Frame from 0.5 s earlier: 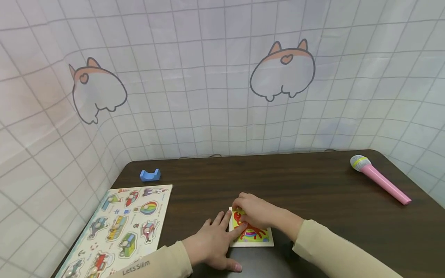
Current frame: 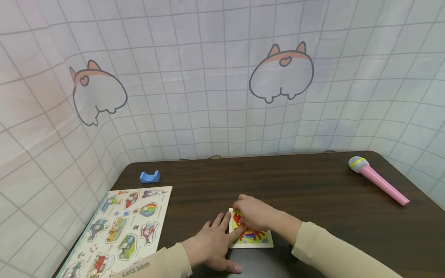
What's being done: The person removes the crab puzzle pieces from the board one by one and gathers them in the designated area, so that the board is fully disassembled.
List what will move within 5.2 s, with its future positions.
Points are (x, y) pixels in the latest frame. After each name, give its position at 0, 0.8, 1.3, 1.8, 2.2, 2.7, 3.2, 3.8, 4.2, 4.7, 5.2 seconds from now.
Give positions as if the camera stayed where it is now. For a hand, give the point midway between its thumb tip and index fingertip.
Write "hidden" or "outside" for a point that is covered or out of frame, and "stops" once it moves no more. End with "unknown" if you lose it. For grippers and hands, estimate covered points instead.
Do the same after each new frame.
yellow puzzle piece with red claw: (237, 217) (237, 217) (237, 217) (237, 216) (236, 216) (243, 207) (276, 197) (289, 210) stops
right hand: (235, 216) (237, 213) (234, 212) (236, 214) (235, 214) (244, 206) (274, 194) (285, 205) (286, 207) (286, 210) (286, 206)

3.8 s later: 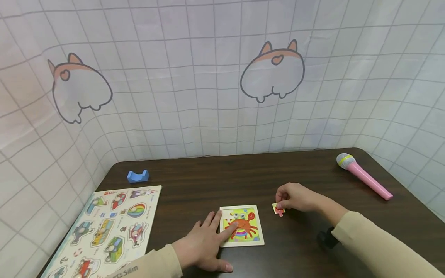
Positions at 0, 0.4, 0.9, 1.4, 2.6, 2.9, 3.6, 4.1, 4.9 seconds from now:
yellow puzzle piece with crab eyes: (238, 214) (238, 214) (238, 214) (238, 214) (238, 214) (238, 214) (238, 214) (237, 213) (241, 204)
right hand: (275, 204) (276, 206) (276, 208) (276, 204) (233, 213) (233, 213) (232, 211) (234, 212) (240, 203)

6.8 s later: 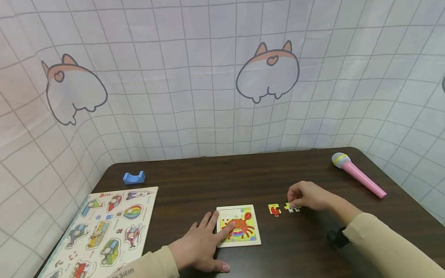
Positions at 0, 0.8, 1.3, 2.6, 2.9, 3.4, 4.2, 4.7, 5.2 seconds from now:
puzzle piece with red claw and blue patch: (247, 214) (247, 214) (247, 214) (247, 213) (248, 212) (250, 209) (310, 199) (314, 206) (312, 206)
right hand: (286, 203) (286, 201) (264, 200) (242, 212) (241, 210) (247, 203) (303, 195) (307, 201) (306, 201)

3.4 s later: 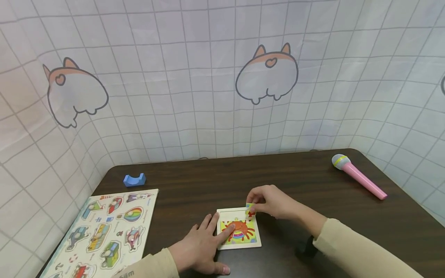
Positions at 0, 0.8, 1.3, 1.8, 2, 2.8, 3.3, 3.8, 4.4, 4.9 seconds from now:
puzzle piece with red claw and blue patch: (250, 211) (310, 201) (314, 207) stops
right hand: (248, 205) (303, 196) (307, 203) (306, 203) (306, 203) (306, 201) (280, 199) (250, 210) (229, 220) (228, 222)

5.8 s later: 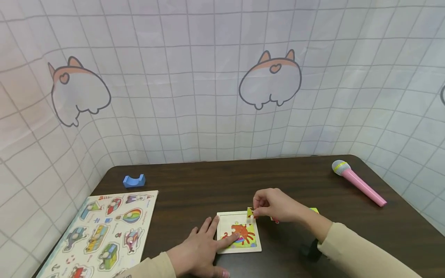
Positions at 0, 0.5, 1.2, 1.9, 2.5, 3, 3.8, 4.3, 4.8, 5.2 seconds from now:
yellow puzzle piece with crab legs: (250, 215) (278, 223) (280, 232) (281, 231) (282, 231) (281, 231) hidden hidden hidden hidden
right hand: (253, 210) (277, 218) (278, 227) (278, 226) (279, 226) (278, 224) (243, 222) (237, 225) stops

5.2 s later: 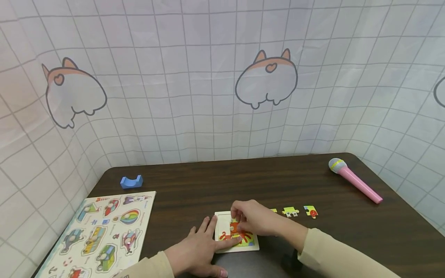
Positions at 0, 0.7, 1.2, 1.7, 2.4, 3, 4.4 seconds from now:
orange crab body puzzle piece: (236, 226) (253, 217) (299, 220) (298, 229) (297, 229) (297, 229) hidden
right hand: (234, 221) (251, 212) (292, 212) (293, 222) (295, 224) (294, 224) (246, 225)

